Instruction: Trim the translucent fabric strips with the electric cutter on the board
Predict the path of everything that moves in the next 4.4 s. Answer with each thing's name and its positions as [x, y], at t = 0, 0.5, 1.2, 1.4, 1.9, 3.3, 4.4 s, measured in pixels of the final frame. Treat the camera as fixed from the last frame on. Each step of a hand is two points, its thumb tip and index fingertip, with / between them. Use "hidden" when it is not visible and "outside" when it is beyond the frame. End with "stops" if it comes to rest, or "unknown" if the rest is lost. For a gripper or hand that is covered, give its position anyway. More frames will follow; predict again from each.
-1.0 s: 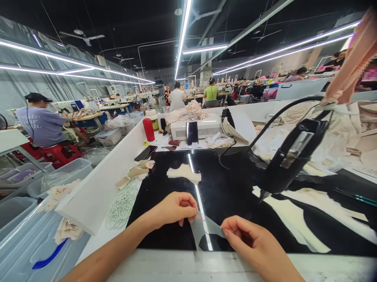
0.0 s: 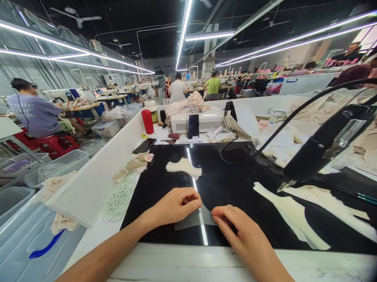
translucent fabric strip: [199, 218] [207, 212] [206, 208] stops
translucent fabric strip: hidden hidden hidden hidden [297, 192] [368, 202] outside
left hand: [203, 202]/[200, 208] [195, 207]/[202, 213] stops
right hand: [217, 216]/[214, 222] [238, 219]/[230, 217] [317, 200]/[323, 195] [307, 196]/[312, 190] [300, 190]/[305, 187] outside/[363, 189] outside

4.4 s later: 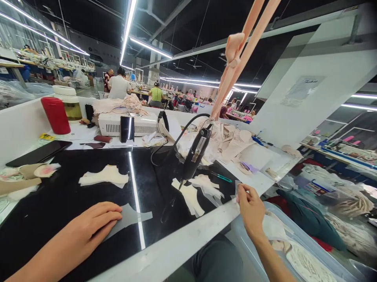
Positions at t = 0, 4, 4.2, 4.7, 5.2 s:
translucent fabric strip: [237, 190] [122, 219] [122, 217] [122, 219] [123, 221]
left hand: [115, 224]/[122, 218] [126, 223]/[125, 227] [121, 221]/[122, 217] [118, 224]/[120, 232] [119, 226]/[117, 238]

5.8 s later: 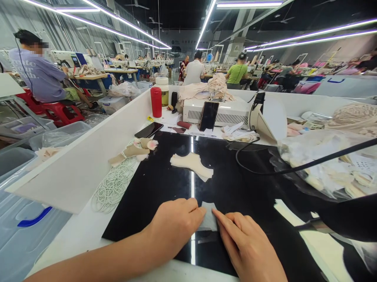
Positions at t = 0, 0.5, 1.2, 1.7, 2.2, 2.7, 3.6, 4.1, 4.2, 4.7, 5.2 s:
translucent fabric strip: [209, 217] [212, 218] [213, 219] [226, 236] stops
black electric cutter: [350, 218] [350, 218] [350, 218] [350, 218] outside [351, 185] [340, 180] [335, 180] [327, 178] [320, 177] hidden
left hand: [196, 212]/[193, 224] [212, 221]/[209, 214] [223, 235]/[214, 222] [227, 249]/[217, 227] [229, 261]/[219, 233] [227, 260]/[218, 235] [229, 261]/[219, 236] [230, 260]/[218, 235] [230, 260]/[218, 235] [230, 260]/[220, 236] [228, 262]/[224, 238]

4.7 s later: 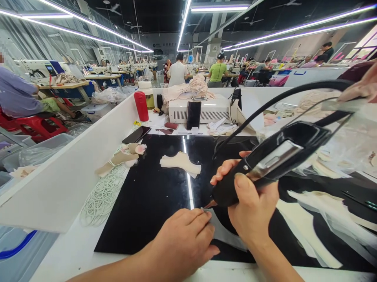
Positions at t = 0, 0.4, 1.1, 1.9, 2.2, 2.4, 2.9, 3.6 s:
black electric cutter: [270, 160] [358, 199] outside outside outside outside outside [371, 199]
left hand: [223, 249]/[213, 228] [221, 251]/[217, 230] [220, 250]/[217, 230] [232, 267]/[227, 239] [236, 272]/[234, 240] [237, 271]/[235, 237] [238, 268]/[237, 239] [238, 269]/[238, 242]
right hand: [233, 168]/[244, 157] [309, 200]/[312, 180] [314, 203]/[323, 187] [317, 212]/[324, 193] [315, 211]/[323, 192] [315, 210]/[322, 192] [318, 208]/[325, 192] [314, 204]/[324, 190]

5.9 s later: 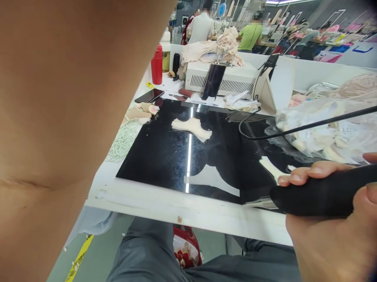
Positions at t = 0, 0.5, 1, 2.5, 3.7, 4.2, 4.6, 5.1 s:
black electric cutter: hidden [338, 188] [325, 163] [274, 136] [264, 141] [292, 132] [314, 122] [284, 127]

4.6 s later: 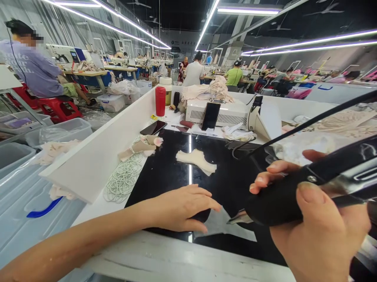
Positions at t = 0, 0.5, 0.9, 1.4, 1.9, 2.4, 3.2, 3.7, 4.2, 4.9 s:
translucent fabric strip: [218, 222] [218, 222] [218, 222] [218, 222] hidden hidden [203, 203] [204, 214] stops
translucent fabric strip: [218, 222] [218, 222] [218, 222] [218, 222] [218, 222] [218, 222] [204, 203] [205, 214] stops
black electric cutter: [327, 182] [298, 181] [293, 182] [295, 186] [294, 193] [292, 203] [336, 191] [303, 175] [303, 175] [306, 205]
left hand: [206, 233]/[222, 213] [210, 241]/[223, 212] [215, 252]/[224, 210] [213, 253]/[224, 210] [213, 253]/[224, 209] [211, 255]/[224, 211] [185, 179]/[189, 183] [209, 243]/[213, 205] [207, 243]/[214, 204] [206, 240]/[216, 206]
right hand: [284, 175]/[307, 156] [260, 175]/[280, 162] [258, 177]/[275, 165] [258, 178]/[277, 166] [260, 186]/[275, 171] [262, 202]/[268, 181] [291, 183]/[306, 172] [259, 176]/[273, 166] [257, 175]/[273, 166] [269, 196]/[283, 180]

